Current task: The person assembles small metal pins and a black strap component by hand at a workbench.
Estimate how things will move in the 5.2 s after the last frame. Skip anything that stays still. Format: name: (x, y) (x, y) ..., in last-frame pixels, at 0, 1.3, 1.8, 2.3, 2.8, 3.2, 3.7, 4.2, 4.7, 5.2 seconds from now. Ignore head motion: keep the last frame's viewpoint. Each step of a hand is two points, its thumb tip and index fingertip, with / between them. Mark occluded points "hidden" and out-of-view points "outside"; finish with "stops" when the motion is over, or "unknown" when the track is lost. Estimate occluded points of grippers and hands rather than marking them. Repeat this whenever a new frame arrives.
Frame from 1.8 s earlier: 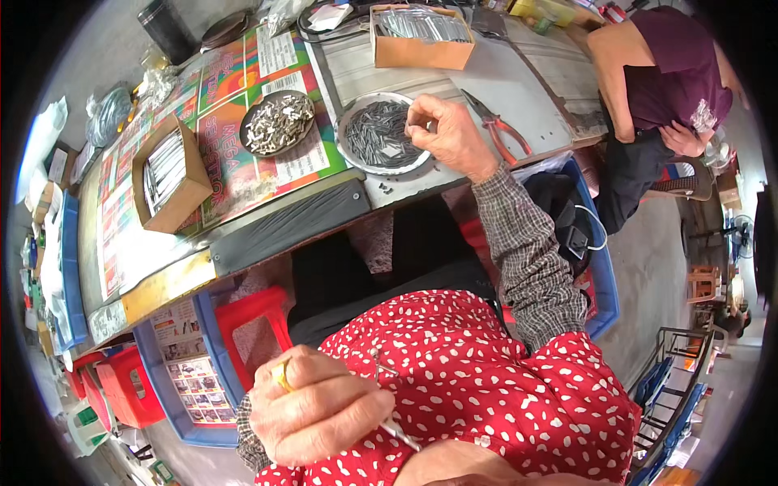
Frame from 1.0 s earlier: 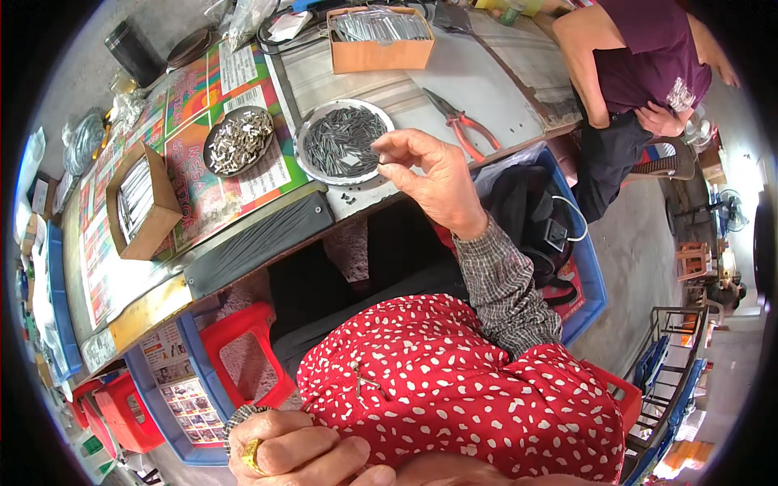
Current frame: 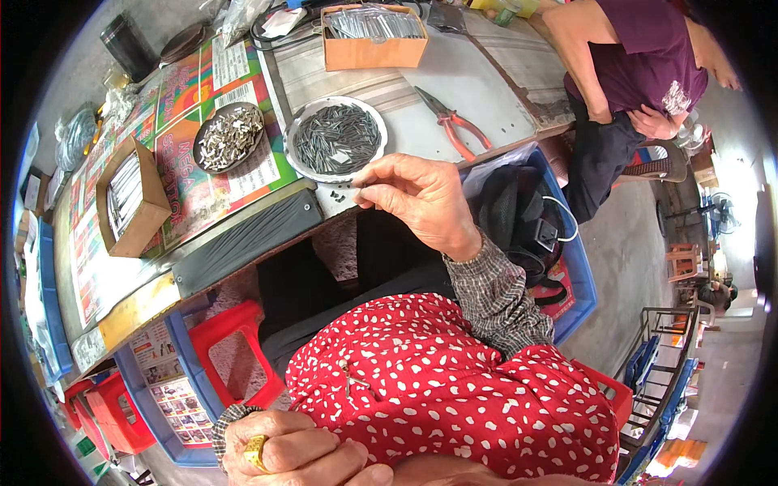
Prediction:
silver metal handle: hidden (336, 287) (337, 286) (329, 272) (303, 263) (275, 266) (271, 270) (275, 270) (302, 270) (308, 268)
thin dark pin: (344, 186) (346, 272) (348, 272) (334, 258) (303, 251) (275, 243) (271, 250) (274, 248) (305, 250) (312, 250)
small silver ferrule: hidden hidden hidden hidden hidden hidden hidden (261, 183) (303, 241) (310, 254)
left hand: (362, 479)/(378, 470) (333, 297)/(328, 284) (336, 291)/(330, 281) (327, 278)/(322, 272) (304, 274)/(295, 268) (280, 279)/(270, 273) (273, 283)/(266, 274) (280, 284)/(273, 273) (305, 286)/(298, 274) (309, 283)/(303, 272)
right hand: (368, 190)/(359, 181) (356, 254)/(347, 256) (354, 252)/(351, 254) (341, 248)/(338, 243) (308, 239)/(303, 236) (257, 167)/(252, 158) (255, 152)/(252, 145) (264, 187)/(268, 176) (307, 235)/(300, 232) unknown

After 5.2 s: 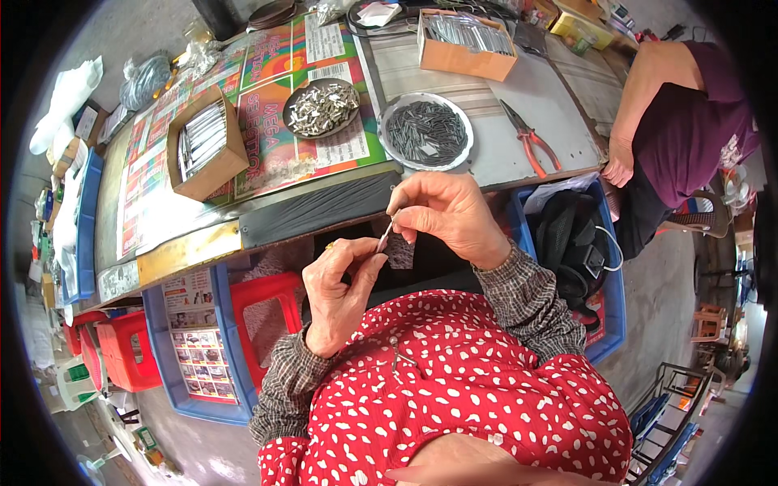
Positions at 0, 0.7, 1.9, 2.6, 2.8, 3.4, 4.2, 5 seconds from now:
silver metal handle: (382, 243) (390, 245) (388, 241) (398, 247) (398, 248) (398, 248) (394, 240) (393, 242)
small silver ferrule: (393, 228) (397, 246) hidden hidden hidden hidden (397, 232) (398, 233)
left hand: (379, 258)/(376, 245) (389, 255)/(383, 247) (392, 245)/(386, 242) (398, 253)/(392, 248) (400, 256)/(394, 253) (402, 260)/(391, 254) (394, 249)/(392, 243) (391, 255)/(387, 250)

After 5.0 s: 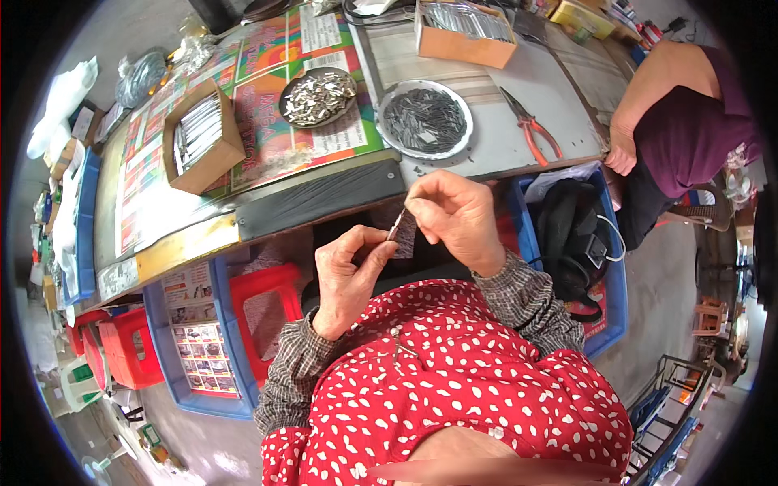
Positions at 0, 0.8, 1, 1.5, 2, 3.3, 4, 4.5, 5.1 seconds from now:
silver metal handle: (393, 232) (194, 123) hidden hidden hidden hidden hidden hidden hidden
silver metal handle: hidden hidden hidden hidden hidden (328, 211) (398, 428) hidden hidden
silver metal handle: hidden hidden hidden hidden hidden (291, 241) (312, 448) (335, 432) (337, 429)
left hand: (391, 245)/(387, 240) (200, 127)/(191, 127) (207, 137)/(202, 128) (211, 135)/(202, 131) (206, 137)/(198, 134) (330, 227)/(329, 217) (380, 402)/(394, 392) (393, 450)/(413, 441) (382, 450)/(414, 444)
right hand: (409, 203)/(409, 204) (409, 189)/(408, 191) (405, 187)/(405, 189) (403, 184)/(403, 186) (448, 147)/(449, 142) (442, 133)/(448, 128) (441, 146)/(441, 139) (459, 141)/(449, 130) (457, 145)/(450, 134)

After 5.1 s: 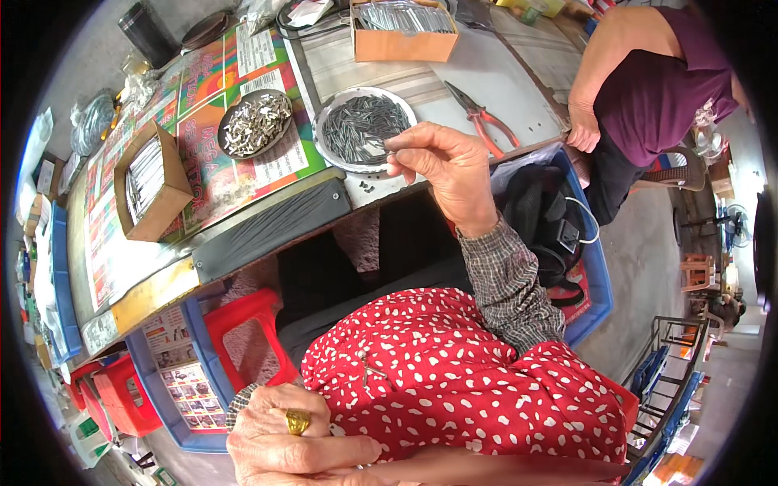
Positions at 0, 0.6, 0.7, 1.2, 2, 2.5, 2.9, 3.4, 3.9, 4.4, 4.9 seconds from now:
silver metal handle: hidden (397, 418) (374, 319) (351, 279) (351, 275) (349, 261) (347, 258) (315, 252) (304, 255) (309, 255) (336, 256)
silver metal handle: (310, 469) (314, 465) (313, 373) (307, 328) (310, 321) (326, 323) (324, 315) (294, 298) (286, 298) (285, 299) (306, 301)
thin dark pin: (391, 152) (391, 223) (392, 245) (366, 266) (365, 262) (361, 250) (357, 245) (322, 232) (309, 237) (315, 234) (343, 239)
small silver ferrule: hidden hidden hidden hidden hidden hidden hidden hidden hidden (304, 164) (347, 228)
left hand: (358, 484)/(384, 479) (355, 398)/(363, 400) (360, 321)/(359, 309) (345, 291)/(341, 279) (346, 287)/(342, 275) (337, 271)/(337, 262) (340, 270)/(335, 261) (316, 266)/(307, 257) (303, 266)/(298, 259) (309, 267)/(304, 258) (334, 271)/(329, 258)
right hand: (398, 154)/(389, 143) (395, 216)/(386, 210) (396, 239)/(390, 235) (374, 257)/(373, 252) (374, 250)/(373, 248) (365, 248)/(368, 234) (366, 236)/(370, 231) (305, 129)/(310, 123) (294, 106)/(299, 106) (308, 168)/(306, 162) (352, 225)/(345, 214)

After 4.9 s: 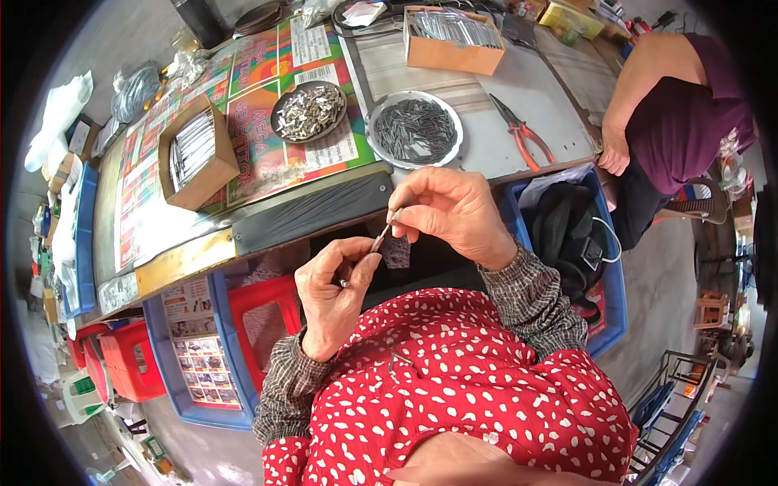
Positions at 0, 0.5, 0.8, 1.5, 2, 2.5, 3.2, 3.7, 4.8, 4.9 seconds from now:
silver metal handle: (343, 283) (347, 279) (355, 284) (363, 282) (367, 280) (367, 276) (356, 269) (362, 272) (349, 268) (349, 268)
small silver ferrule: (394, 216) (391, 238) (393, 249) hidden hidden hidden hidden hidden (387, 235) (387, 236)
left hand: (373, 257)/(370, 245) (386, 256)/(382, 245) (387, 255)/(379, 249) (381, 247)/(372, 240) (382, 244)/(373, 242) (380, 239)/(372, 238) (380, 247)/(372, 243) (381, 243)/(373, 241) (381, 256)/(378, 251) unknown
right hand: (400, 213)/(394, 203) (396, 231)/(388, 223) (392, 234)/(399, 235) (380, 221)/(389, 224) (380, 221)/(393, 225) (376, 219)/(391, 223) (378, 225)/(391, 226) (375, 218)/(394, 222) (394, 219)/(396, 222) (394, 220)/(398, 223)

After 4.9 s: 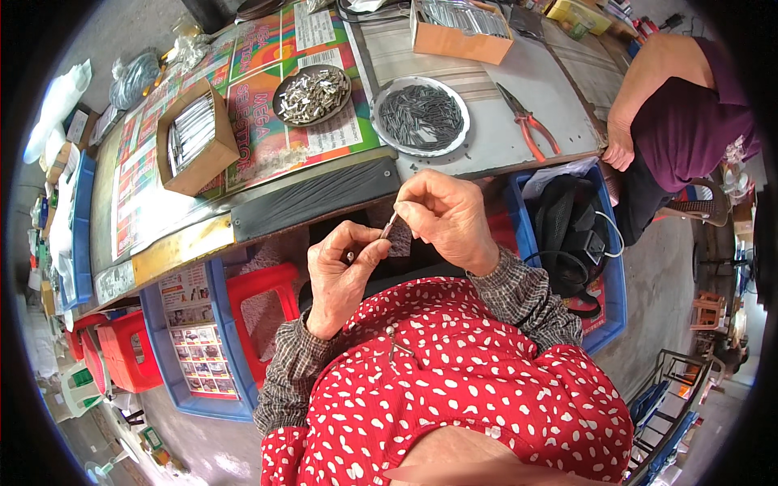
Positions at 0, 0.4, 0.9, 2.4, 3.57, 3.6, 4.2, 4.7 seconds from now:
silver metal handle: (385, 232) (386, 235) (358, 224) hidden hidden hidden hidden hidden
silver metal handle: (351, 255) (354, 253) hidden hidden (303, 436) (306, 444) (323, 426) (324, 426)
silver metal handle: hidden hidden hidden (165, 131) (393, 422) (396, 427) (403, 458) (404, 455)
right hand: (398, 206)/(402, 209) (390, 218)/(390, 218) (378, 208)/(381, 202) (449, 136)/(452, 132) (423, 131)/(430, 127) (424, 132)/(431, 127) (448, 133)/(447, 126) (452, 136)/(448, 121)

